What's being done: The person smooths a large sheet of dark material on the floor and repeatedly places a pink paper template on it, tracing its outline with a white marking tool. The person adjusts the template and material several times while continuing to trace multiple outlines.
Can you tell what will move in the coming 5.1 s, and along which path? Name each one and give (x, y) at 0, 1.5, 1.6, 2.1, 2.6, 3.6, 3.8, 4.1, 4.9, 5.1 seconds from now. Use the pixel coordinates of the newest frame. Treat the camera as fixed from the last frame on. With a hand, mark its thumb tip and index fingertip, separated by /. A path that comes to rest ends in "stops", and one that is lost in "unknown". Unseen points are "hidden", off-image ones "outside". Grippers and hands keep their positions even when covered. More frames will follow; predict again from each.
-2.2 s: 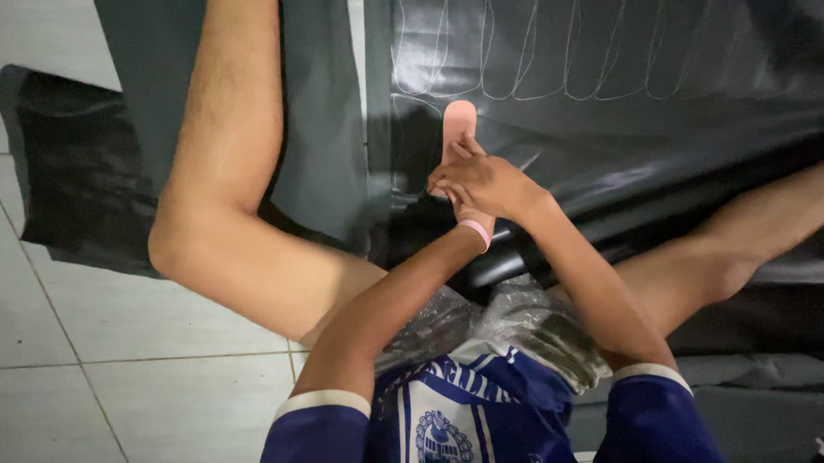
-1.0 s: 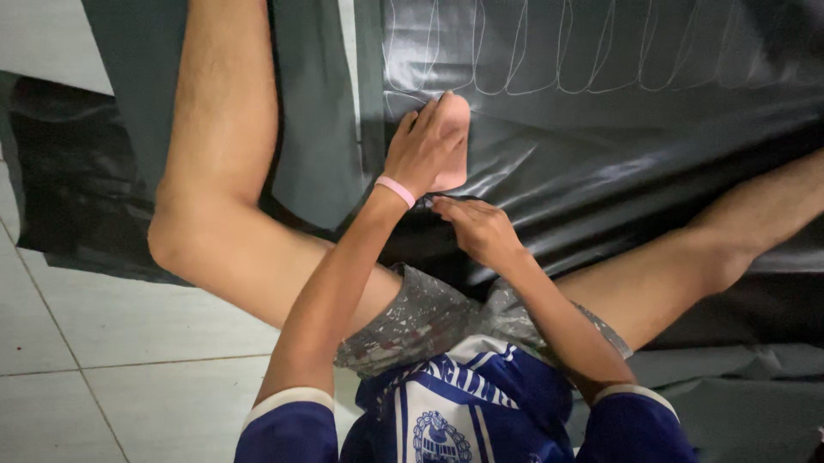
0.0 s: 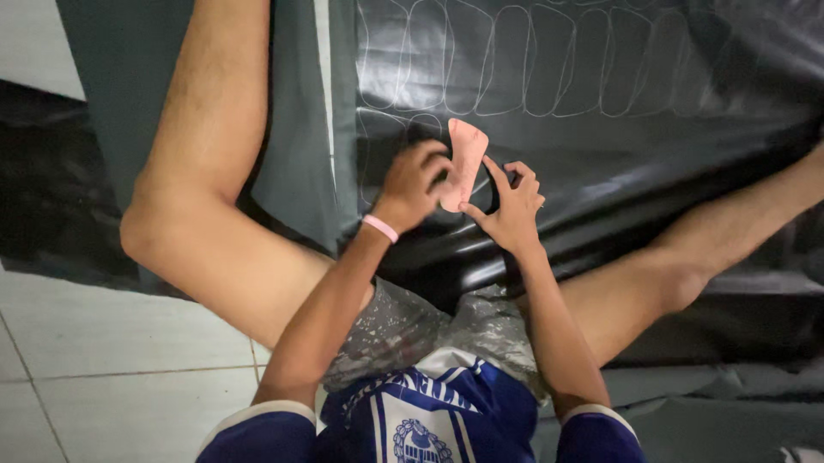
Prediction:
pink paper template: (463, 163) (460, 159) (460, 157) (459, 152) (466, 159) (509, 162) (503, 161) stops
small marking pen: hidden (441, 194) (448, 184) (485, 131) (467, 206) hidden hidden hidden hidden hidden
left hand: (451, 188)/(448, 170) (474, 194)/(478, 163) (449, 193)/(466, 169) (485, 163)/(473, 148) (455, 171)/(469, 139) (498, 218)/(498, 194) (474, 177)/(476, 147) (475, 189)/(488, 149) (476, 197)/(492, 151) (480, 195)/(482, 155)
right hand: (462, 211)/(487, 162) (456, 201)/(440, 193) (466, 183)/(454, 173) (504, 138)/(494, 129) (482, 223)/(473, 216) (506, 206)/(528, 158) (500, 202)/(523, 153) stops

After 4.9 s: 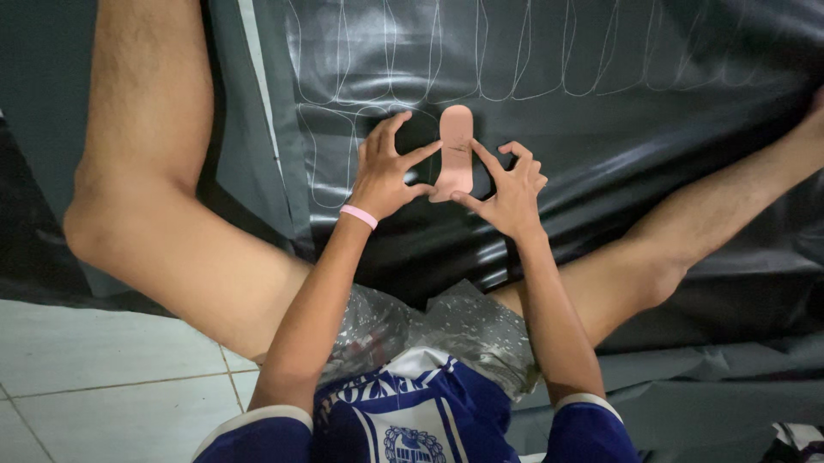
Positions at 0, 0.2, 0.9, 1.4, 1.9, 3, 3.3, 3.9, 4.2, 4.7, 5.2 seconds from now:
pink paper template: (456, 154) (455, 152) (460, 147) (458, 147) (458, 149) (516, 150) (510, 154) (499, 145) stops
small marking pen: hidden hidden (428, 193) (480, 106) (442, 209) hidden hidden hidden hidden hidden (483, 176)
left hand: (431, 195)/(441, 146) (436, 192)/(435, 150) (485, 191)/(475, 163) (476, 172)/(466, 151) (441, 175)/(452, 160) (511, 209)/(509, 190) (474, 170)/(467, 146) (476, 177)/(478, 138) (477, 179)/(481, 139) (490, 171)/(493, 125) (528, 204)/(524, 184)
right hand: (452, 199)/(475, 146) (454, 197)/(476, 147) (444, 195)/(433, 193) (497, 120)/(486, 111) (470, 225)/(450, 209) (539, 166)/(554, 147) (505, 192)/(541, 142) (503, 181)/(523, 134) (504, 182)/(522, 133) (506, 180)/(526, 134) (500, 188)/(491, 182)

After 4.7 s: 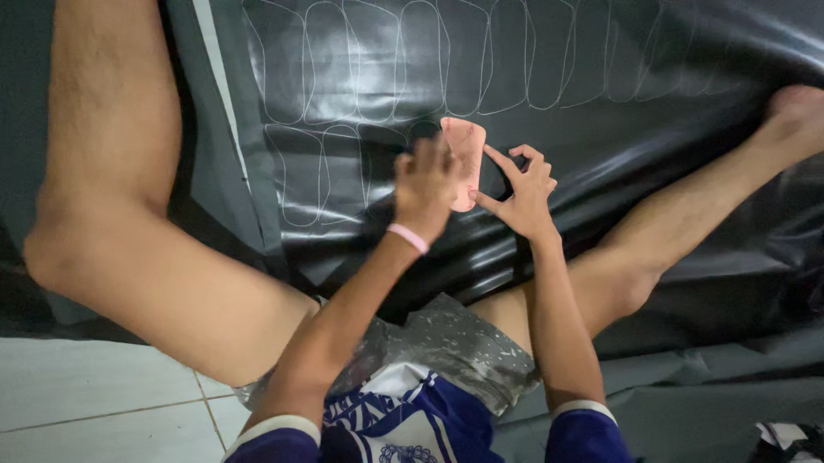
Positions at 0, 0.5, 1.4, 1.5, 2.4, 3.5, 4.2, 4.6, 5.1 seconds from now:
pink paper template: (465, 162) (468, 160) (466, 160) (465, 162) (470, 164) (512, 184) (512, 177) (506, 169) (512, 166)
small marking pen: hidden (450, 194) (483, 120) (497, 128) (501, 190) hidden hidden hidden hidden
left hand: (459, 188)/(458, 144) (503, 218)/(499, 198) (479, 180)/(472, 151) (485, 177)/(479, 161) (458, 191)/(475, 151) (169, 436)/(162, 436) outside (324, 347)/(304, 329) (280, 335)/(261, 329)
right hand: (475, 197)/(491, 152) (466, 206)/(458, 201) (501, 128)/(491, 124) (513, 135)/(505, 129) (521, 204)/(507, 191) (508, 216)/(530, 177) (503, 209)/(529, 173) stops

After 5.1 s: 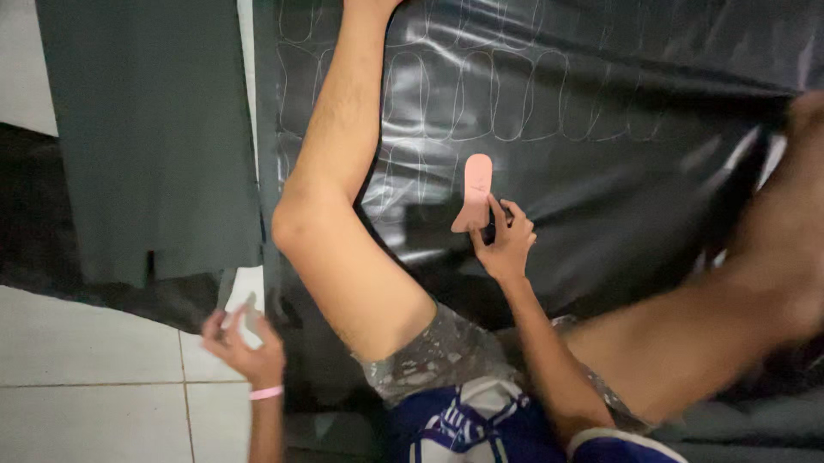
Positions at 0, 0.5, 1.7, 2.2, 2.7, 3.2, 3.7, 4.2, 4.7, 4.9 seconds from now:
pink paper template: (476, 194) (474, 192) (470, 183) (470, 187) (471, 187) (470, 188) (470, 183) (472, 181) (508, 193) (505, 186)
small marking pen: hidden hidden hidden hidden (446, 214) (487, 152) (459, 231) (509, 200) hidden hidden
left hand: (257, 316)/(242, 306) (433, 185)/(431, 166) (424, 205)/(456, 178) (461, 216)/(473, 185) (497, 219)/(483, 195) (486, 203)/(477, 192) (465, 192)/(478, 168) (453, 205)/(473, 168) (501, 246)/(504, 215) (483, 195)/(481, 175)
right hand: (471, 230)/(492, 202) (477, 232)/(492, 189) (472, 220)/(484, 180) (505, 179)/(497, 162) (464, 218)/(450, 216) (510, 163)/(493, 149) (481, 242)/(467, 235) (525, 211)/(515, 207) (522, 227)/(537, 194) (508, 227)/(526, 184)

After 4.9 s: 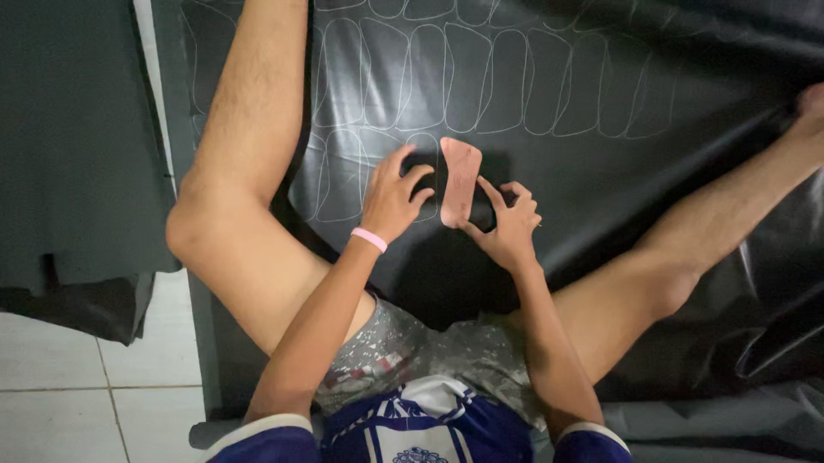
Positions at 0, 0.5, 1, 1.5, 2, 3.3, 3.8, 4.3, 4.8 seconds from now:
pink paper template: (460, 183) (458, 178) (457, 177) (462, 178) (465, 177) (461, 174) (484, 155) (505, 184) (498, 180)
left hand: (433, 193)/(431, 170) (437, 201)/(443, 172) (441, 207)/(443, 176) (484, 218)/(485, 192) (482, 224)/(489, 198) (448, 189)/(466, 155) (467, 162)/(465, 156) (488, 197)/(481, 186) (477, 204)/(485, 168)
right hand: (461, 228)/(482, 182) (459, 223)/(479, 179) (458, 224)/(478, 179) (474, 200)/(463, 178) (455, 218)/(441, 212) (476, 239)/(459, 227) (549, 207)/(539, 203) (501, 231)/(523, 182) (496, 227)/(514, 178)

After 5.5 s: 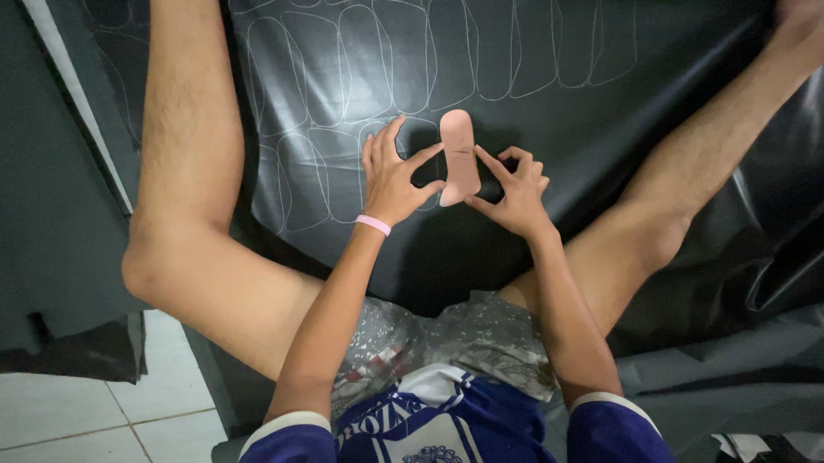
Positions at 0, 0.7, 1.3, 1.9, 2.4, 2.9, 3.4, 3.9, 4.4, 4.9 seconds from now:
pink paper template: (460, 157) (458, 155) (459, 153) (460, 154) (461, 156) (468, 159) (503, 150) (500, 147) (499, 149) (497, 142)
small marking pen: hidden hidden hidden (487, 174) (457, 206) hidden hidden hidden hidden hidden
left hand: (443, 188)/(441, 150) (463, 190)/(467, 160) (453, 196)/(463, 165) (461, 168)/(463, 149) (447, 181)/(459, 153) (454, 132)/(453, 114) (495, 182)/(485, 171) (486, 177)/(487, 144) (486, 178)/(487, 146) (509, 166)/(507, 131)
right hand: (466, 204)/(477, 152) (511, 138)/(509, 125) (458, 197)/(449, 192) (511, 190)/(493, 174) (477, 219)/(464, 215) (545, 175)/(534, 168) (507, 193)/(530, 142) (503, 192)/(520, 141) (502, 192)/(517, 142) (535, 141)/(578, 105)

